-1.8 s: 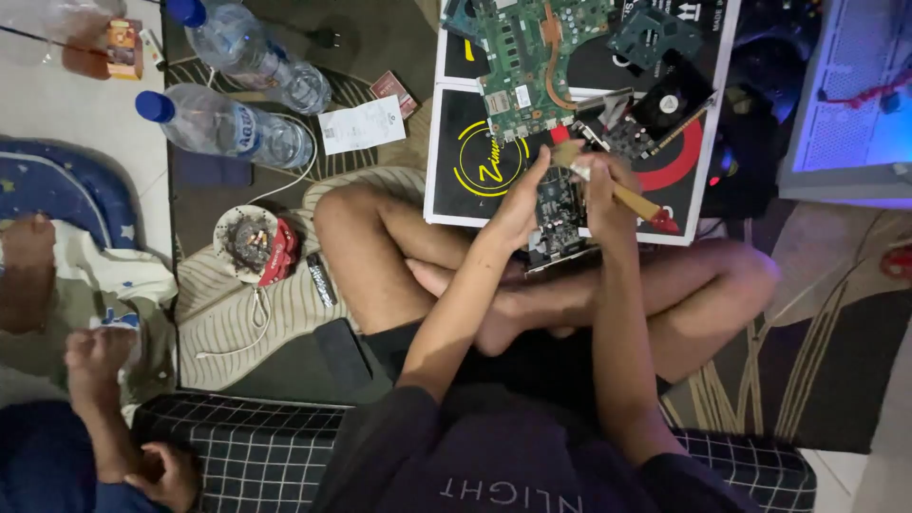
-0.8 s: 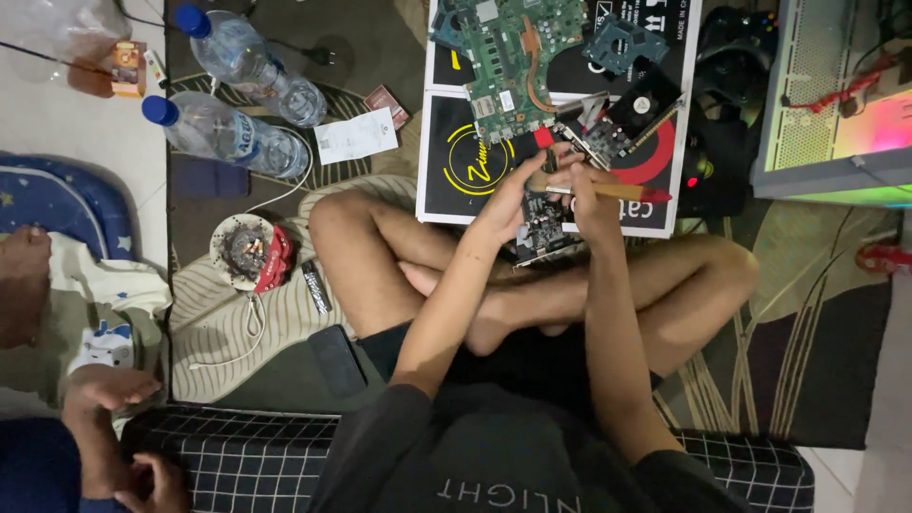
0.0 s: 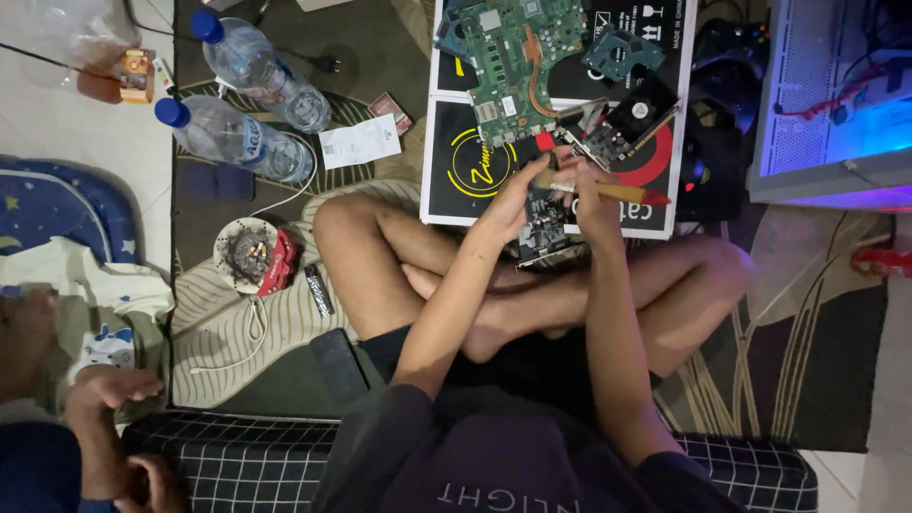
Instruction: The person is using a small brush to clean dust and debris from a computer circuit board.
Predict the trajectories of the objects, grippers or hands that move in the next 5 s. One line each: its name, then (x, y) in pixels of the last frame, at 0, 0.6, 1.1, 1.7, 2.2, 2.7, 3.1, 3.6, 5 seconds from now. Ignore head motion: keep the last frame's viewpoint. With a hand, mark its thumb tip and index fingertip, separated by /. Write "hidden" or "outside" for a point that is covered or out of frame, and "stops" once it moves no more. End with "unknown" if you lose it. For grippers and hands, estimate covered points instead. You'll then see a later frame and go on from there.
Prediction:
wooden paintbrush with red tip: (604, 190) (610, 188) (614, 187) (613, 188) (613, 188) (615, 189) (615, 189) (619, 187) (624, 182)
right hand: (584, 163)/(554, 176) (588, 158)/(559, 178) (596, 161)/(564, 170) (595, 160)/(563, 174) (595, 159)/(561, 174) (594, 159)/(562, 172) (596, 160)/(562, 171) (597, 158)/(566, 172) (609, 154)/(575, 168)

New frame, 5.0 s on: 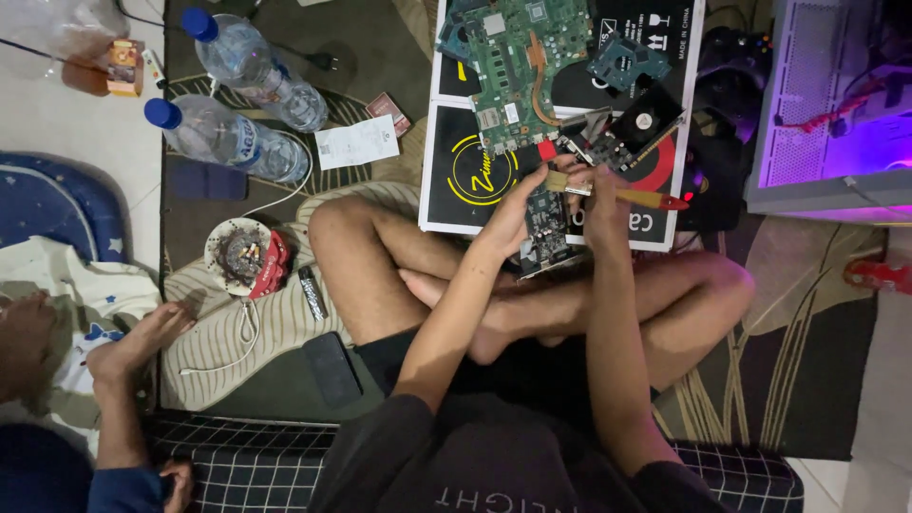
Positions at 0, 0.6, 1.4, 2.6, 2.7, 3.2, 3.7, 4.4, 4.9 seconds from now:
right hand: (607, 166)/(573, 178) (604, 166)/(569, 178) (605, 164)/(571, 174) (590, 164)/(561, 163) (590, 163)/(562, 164) (591, 166)/(563, 169) stops

